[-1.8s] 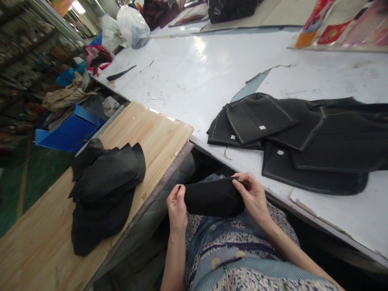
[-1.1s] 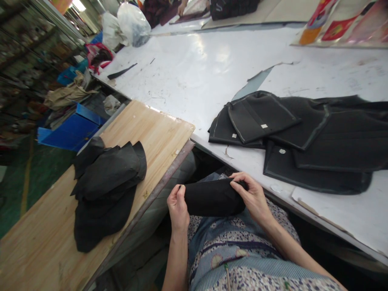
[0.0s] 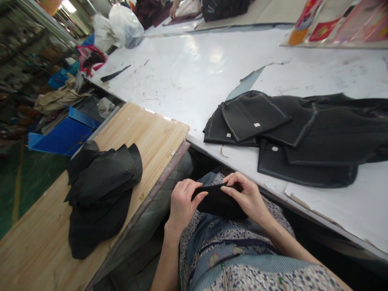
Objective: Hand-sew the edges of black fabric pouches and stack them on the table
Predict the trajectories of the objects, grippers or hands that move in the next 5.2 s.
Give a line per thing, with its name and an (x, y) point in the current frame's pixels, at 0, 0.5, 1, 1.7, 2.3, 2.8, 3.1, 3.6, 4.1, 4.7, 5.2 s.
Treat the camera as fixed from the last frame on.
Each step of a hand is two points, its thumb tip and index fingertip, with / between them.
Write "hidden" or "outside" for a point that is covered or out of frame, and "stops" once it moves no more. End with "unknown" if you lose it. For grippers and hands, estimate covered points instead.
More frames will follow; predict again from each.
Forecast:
black fabric pouch: (216, 201) (216, 205) (219, 203) (221, 205) (225, 205) (226, 206) (226, 207) (224, 207) (224, 204) (220, 207) (219, 208)
left hand: (205, 191)/(202, 189) (204, 194)/(206, 199) (214, 190)/(216, 193) (221, 187)/(218, 193) (222, 188)/(220, 194) (223, 190)/(220, 195) (223, 189)/(221, 195) (221, 186)/(219, 194) (222, 189)/(225, 188) (224, 192)/(218, 193) (222, 190)/(217, 194)
right hand: (223, 186)/(230, 188) (222, 191)/(231, 189) (221, 191)/(229, 194) (221, 195)/(229, 198) (222, 187)/(227, 184) (225, 188)/(230, 185) (226, 188)/(229, 189) (226, 197)/(228, 196) (228, 187)/(230, 190) (225, 188)/(228, 192) (223, 188)/(226, 191)

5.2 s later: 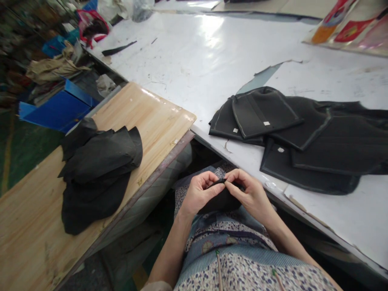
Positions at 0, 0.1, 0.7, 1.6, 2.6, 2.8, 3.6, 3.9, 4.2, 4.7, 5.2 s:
black fabric pouch: (219, 200) (219, 200) (216, 196) (215, 197) (210, 192) (211, 191) (208, 194) (207, 191) (209, 199) (212, 194) (215, 197)
left hand: (226, 184)/(219, 187) (224, 185)/(217, 188) (212, 183)/(209, 187) (210, 181)/(209, 188) (190, 174)/(189, 185) (191, 174)/(190, 184) (186, 175)/(193, 174) (211, 190)/(210, 187) (210, 187)/(208, 191) (214, 185)/(211, 192) (219, 184)/(214, 189)
right hand: (226, 182)/(229, 185) (225, 183)/(227, 187) (223, 185)/(228, 189) (222, 183)/(230, 190) (229, 183)/(232, 188) (232, 179)/(237, 186) (225, 177)/(232, 181) (209, 184)/(217, 188) (213, 194)/(216, 192) (214, 193)/(226, 190) (217, 190)/(228, 194)

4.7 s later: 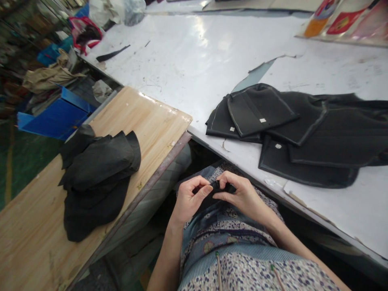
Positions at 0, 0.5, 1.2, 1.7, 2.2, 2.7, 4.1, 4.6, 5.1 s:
black fabric pouch: (211, 195) (214, 198) (217, 200) (218, 201) (221, 200) (220, 200) (216, 203) stops
left hand: (213, 185)/(210, 192) (218, 184)/(213, 189) (221, 186)/(216, 190) (221, 185)/(216, 188) (219, 186)/(217, 190) (219, 185)/(215, 189) (223, 190)/(215, 193) (227, 195)/(215, 192) (223, 191)/(214, 198)
right hand: (213, 194)/(225, 190) (216, 190)/(227, 193) (222, 183)/(224, 182) (223, 184)/(226, 181) (224, 186)/(226, 183) (229, 189)/(224, 184) (223, 185)/(228, 188) (225, 184)/(230, 187) (221, 188)/(228, 190)

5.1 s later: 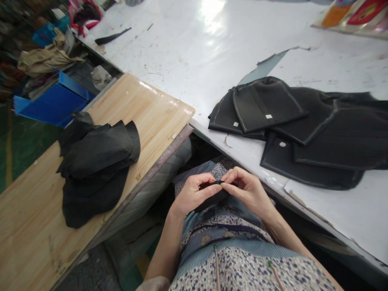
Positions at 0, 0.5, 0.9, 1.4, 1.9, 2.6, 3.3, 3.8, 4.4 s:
black fabric pouch: (216, 198) (213, 196) (214, 194) (211, 196) (207, 199) (211, 189) (217, 190) (225, 190) (218, 186)
left hand: (223, 186)/(213, 193) (206, 183)/(196, 198) (195, 180)/(188, 193) (194, 180)/(188, 195) (195, 181)/(188, 196) (181, 174)/(184, 180) (182, 173)/(186, 173) (212, 171)/(210, 173) (199, 175)/(187, 188)
right hand: (222, 184)/(228, 186) (227, 185)/(232, 187) (238, 180)/(242, 186) (222, 190)/(225, 180) (214, 190)/(220, 187) (238, 167)/(239, 167) (244, 155)/(243, 168) (239, 155)/(245, 173) (240, 155)/(246, 170)

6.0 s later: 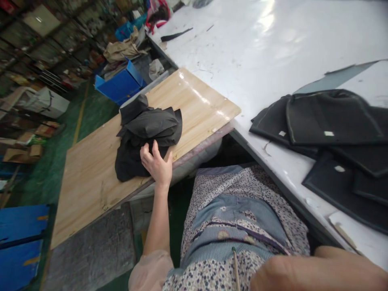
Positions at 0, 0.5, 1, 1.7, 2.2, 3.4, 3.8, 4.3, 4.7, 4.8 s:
black fabric pouch with white sticker: hidden hidden hidden hidden (271, 146) (257, 186) (255, 189) (257, 190) (255, 187) (254, 185)
black pouch with gray seams and sticker: (330, 118) (330, 118) (330, 118) (365, 111) (350, 128) (354, 124) stops
left hand: (171, 153)/(156, 142) (167, 151)/(159, 140) (196, 159)/(191, 151) (274, 184)/(279, 176) (273, 164)/(271, 161) (236, 168)/(236, 163) (233, 168)/(235, 168) (232, 173)/(238, 172) (233, 169)/(233, 173) (233, 167)/(231, 173)

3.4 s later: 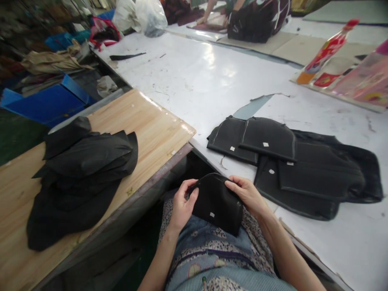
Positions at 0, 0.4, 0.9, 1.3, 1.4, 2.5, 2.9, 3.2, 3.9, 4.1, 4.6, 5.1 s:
black fabric pouch with white sticker: (217, 203) (215, 207) (217, 209) (214, 207) (213, 206) (206, 194) (209, 213) (215, 220) (200, 208) stops
left hand: (198, 189)/(198, 182) (195, 189)/(197, 189) (193, 196)/(199, 194) (192, 193)/(193, 197) (191, 192)/(191, 198) (195, 202)/(198, 200) (178, 191)/(178, 188) (181, 192)/(175, 183) (179, 195)/(179, 191) (181, 197)/(180, 193) (179, 196)/(180, 193) (178, 196)/(179, 193)
right hand: (224, 182)/(227, 188) (228, 183)/(232, 187) (236, 183)/(233, 185) (242, 186)/(234, 185) (241, 188)/(232, 184) (227, 187)/(233, 191) (226, 190)/(225, 189) (227, 189)/(224, 189) (218, 214)/(223, 186) (226, 192)/(226, 193) (229, 188)/(229, 193) (229, 188)/(231, 194)

